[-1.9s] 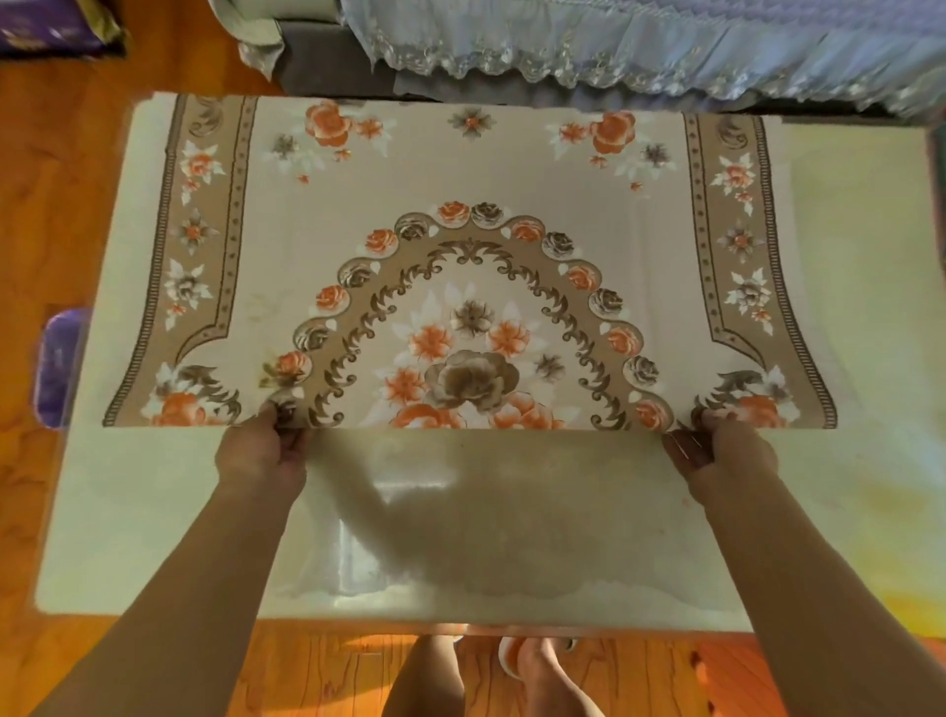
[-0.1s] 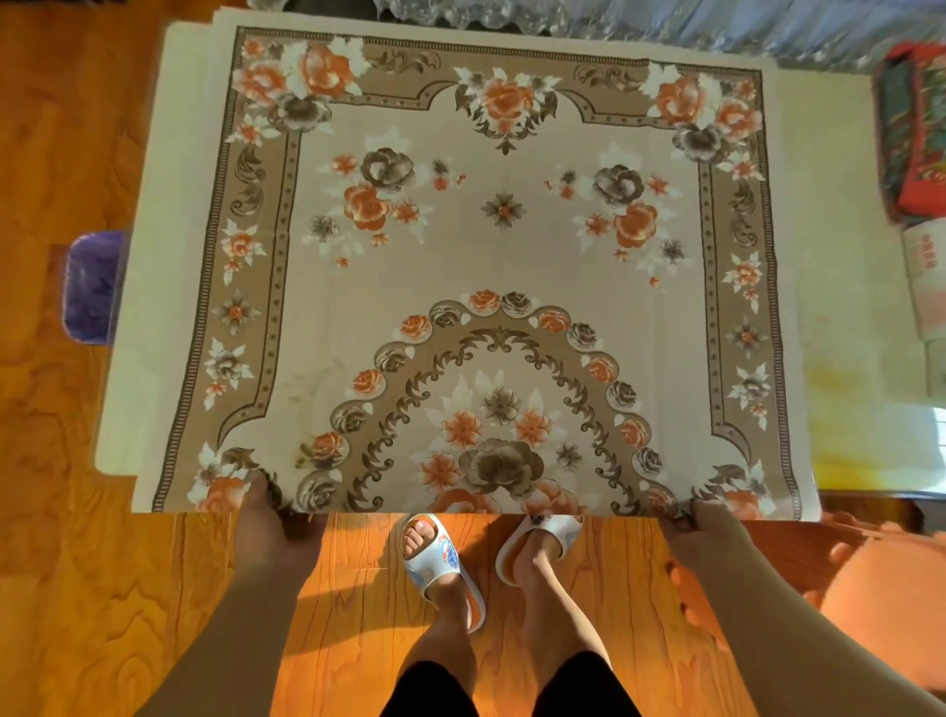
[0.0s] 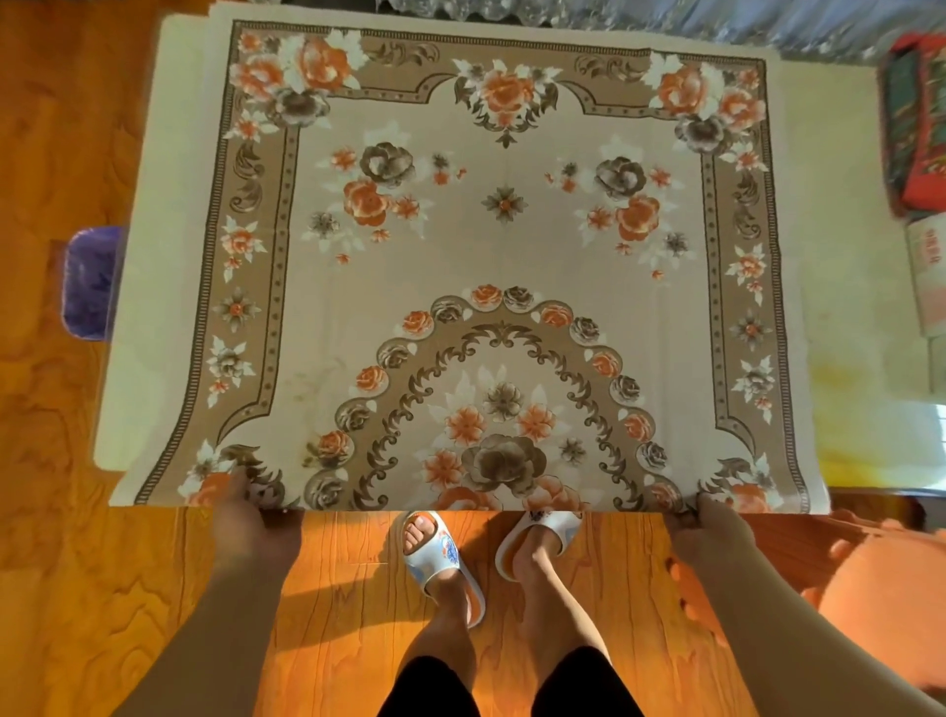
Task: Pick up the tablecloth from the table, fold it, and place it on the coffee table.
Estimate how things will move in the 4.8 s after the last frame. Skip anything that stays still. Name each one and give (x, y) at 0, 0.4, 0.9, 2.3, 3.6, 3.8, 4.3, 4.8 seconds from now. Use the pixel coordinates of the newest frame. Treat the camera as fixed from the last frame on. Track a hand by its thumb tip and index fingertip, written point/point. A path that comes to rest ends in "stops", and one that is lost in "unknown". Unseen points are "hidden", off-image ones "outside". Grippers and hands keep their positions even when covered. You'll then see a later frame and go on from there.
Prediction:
beige floral tablecloth: (491, 269) (492, 275) (497, 273) (491, 298) (496, 242) (478, 229) (438, 204) (397, 180)
left hand: (246, 465)/(265, 447) (278, 471)/(285, 460) (340, 471)/(345, 453) (336, 472)/(371, 440) (268, 219)/(268, 217) (260, 176)/(268, 176) (270, 94)/(271, 79) (267, 167)/(271, 171)
right hand: (689, 495)/(694, 495) (630, 492)/(620, 493) (561, 470)/(553, 467) (484, 487)/(462, 453) (566, 214)/(573, 208) (573, 185)/(575, 179) (559, 90)/(570, 85) (375, 82)/(386, 93)

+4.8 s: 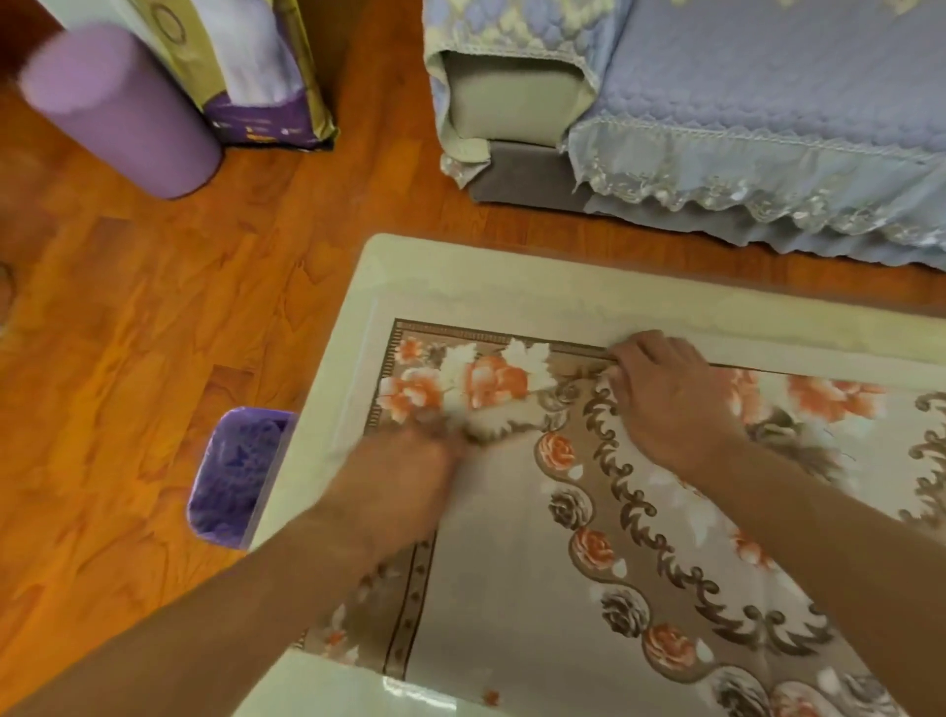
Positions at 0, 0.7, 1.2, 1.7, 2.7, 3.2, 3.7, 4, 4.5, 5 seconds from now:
beige floral tablecloth: (636, 525) (551, 523) (547, 525) (551, 519) (530, 509) (516, 503) (508, 480) (510, 477) (509, 475) (529, 498)
left hand: (454, 470)/(456, 466) (353, 518)/(348, 467) (355, 514)/(348, 459) (356, 515)/(348, 457) (322, 485)/(277, 395) (325, 507)/(310, 453) (322, 503)/(311, 460) (328, 500)/(309, 458) (322, 501)/(310, 454) (424, 575)/(425, 506)
right hand: (618, 366)/(619, 362) (463, 412)/(469, 357) (459, 409)/(463, 353) (466, 413)/(472, 363) (501, 358)/(491, 316) (416, 345)/(432, 327) (444, 313)/(448, 319) (444, 308)/(448, 311) stops

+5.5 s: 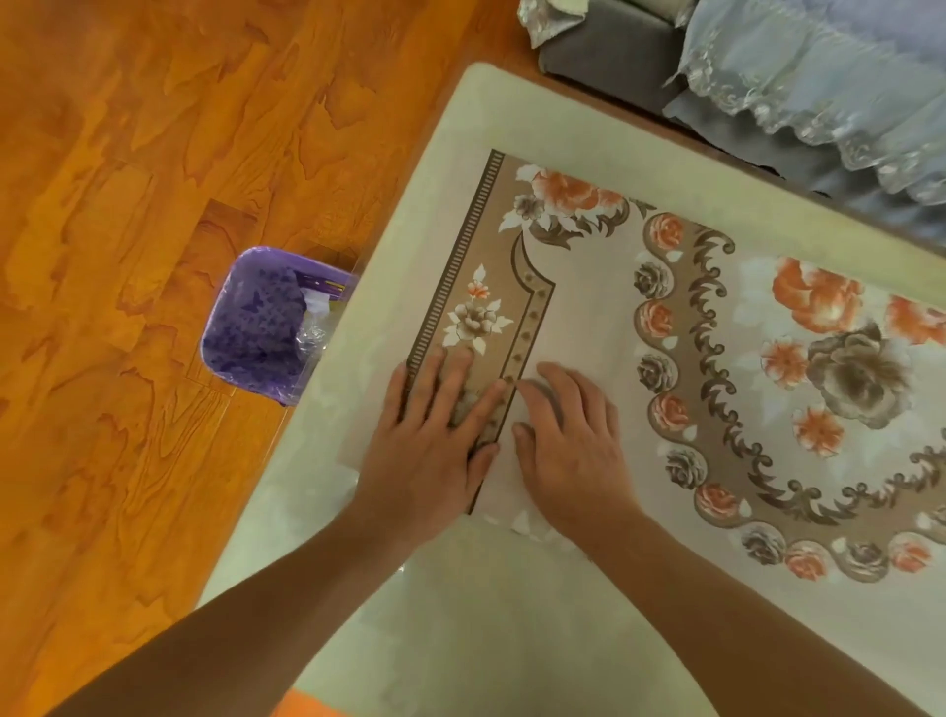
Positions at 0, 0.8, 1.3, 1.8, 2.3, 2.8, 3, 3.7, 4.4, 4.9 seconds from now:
beige floral tablecloth: (673, 399) (622, 408) (622, 407) (623, 399) (642, 402) (667, 415) (694, 415) (779, 439) (885, 491) outside
left hand: (492, 442)/(487, 375) (363, 476)/(357, 425) (378, 445)/(384, 449) (370, 488)/(392, 486) (374, 422)/(388, 424) (467, 452)/(478, 393) (462, 453)/(468, 389) (553, 476)/(556, 419) (735, 539)/(709, 470) outside
right hand: (527, 424)/(531, 385) (527, 420)/(534, 384) (526, 420)/(533, 384) (525, 422)/(532, 385) (498, 444)/(505, 386) (487, 481)/(492, 419) (478, 455)/(487, 411) (696, 555)/(742, 508) outside outside

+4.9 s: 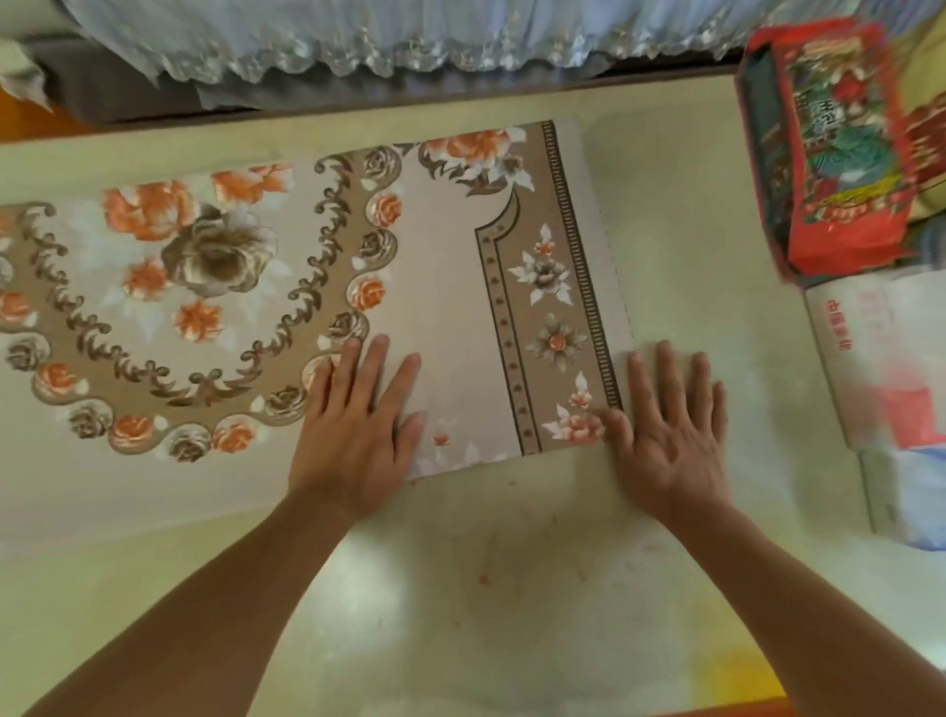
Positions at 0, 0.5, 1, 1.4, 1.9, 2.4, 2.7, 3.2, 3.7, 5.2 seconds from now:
beige floral tablecloth: (288, 333) (289, 324) (288, 328) (325, 383) (334, 389) (140, 412) outside outside (74, 412) (78, 416)
left hand: (412, 411)/(403, 354) (414, 412)/(404, 358) (415, 412)/(403, 358) (455, 559)/(450, 471) (373, 626)/(339, 528) (283, 596)/(318, 515) outside outside outside outside
right hand: (613, 405)/(642, 350) (649, 401)/(690, 400) (590, 411)/(594, 413) (711, 516)/(698, 510) (736, 504)/(727, 505) (311, 420)/(293, 432) outside outside (250, 594)/(252, 524) (286, 594)/(267, 507)

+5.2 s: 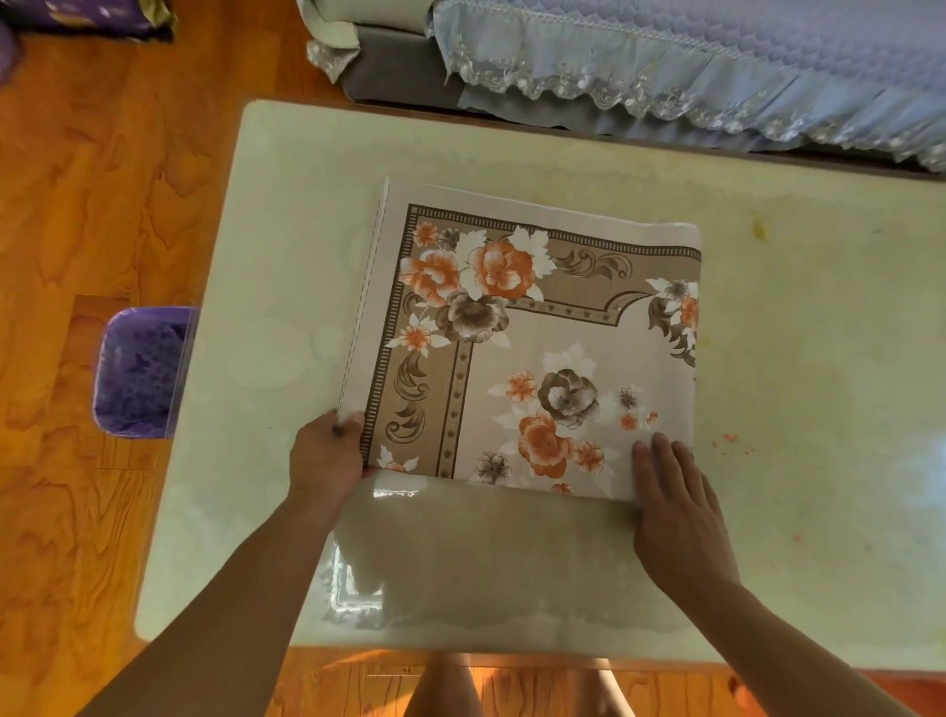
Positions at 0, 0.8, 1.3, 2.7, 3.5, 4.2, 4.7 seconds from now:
left hand: (354, 413)/(372, 421) (345, 409)/(359, 430) (335, 448)/(327, 444) (490, 440)/(488, 390) (488, 433)/(479, 395) (614, 464)/(625, 408) (612, 463)/(623, 407)
right hand: (650, 517)/(647, 447) (683, 450)/(709, 430) (670, 469)/(690, 467) (573, 432)/(575, 396) (645, 453)/(669, 404) (685, 242)/(702, 208) (692, 196)/(705, 169)

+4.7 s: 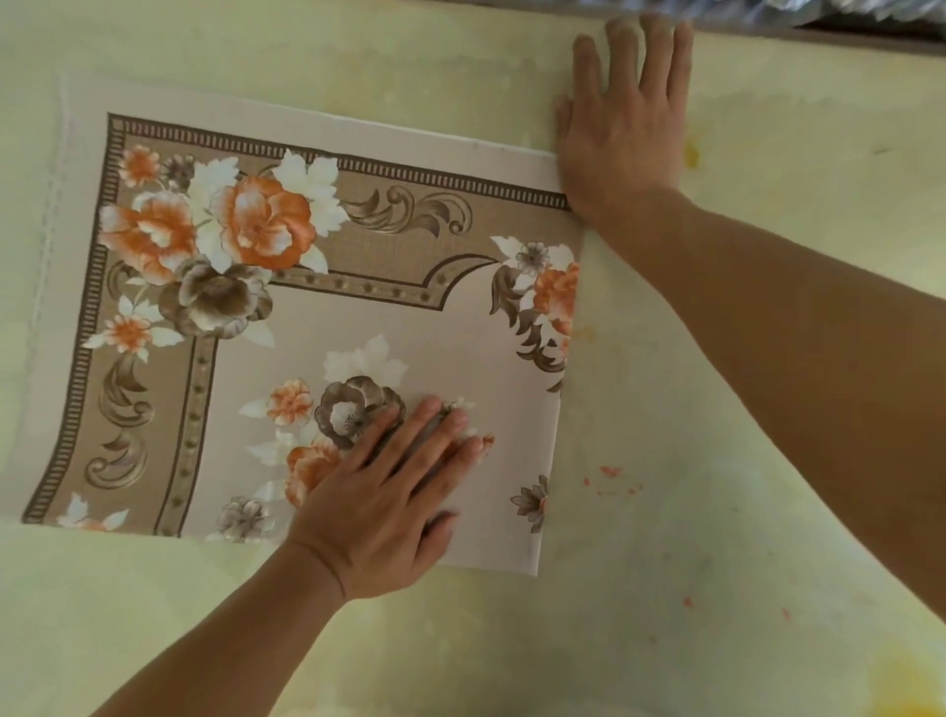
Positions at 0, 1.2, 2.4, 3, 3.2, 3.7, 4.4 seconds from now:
beige floral tablecloth: (303, 333) (304, 351) (393, 508) (401, 499) (398, 508) (194, 642) (233, 518)
left hand: (446, 504)/(463, 429) (111, 485)/(96, 414) (134, 603)/(138, 610) (418, 696)/(412, 591) (422, 693)/(414, 591) (205, 685)/(256, 666) (120, 636)/(127, 647)
right hand: (575, 96)/(604, 47) (522, 453)/(573, 398) (632, 558)/(631, 543) (631, 551)/(629, 551) (631, 579)/(631, 579) (347, 672)/(364, 673) (322, 586)/(324, 517)

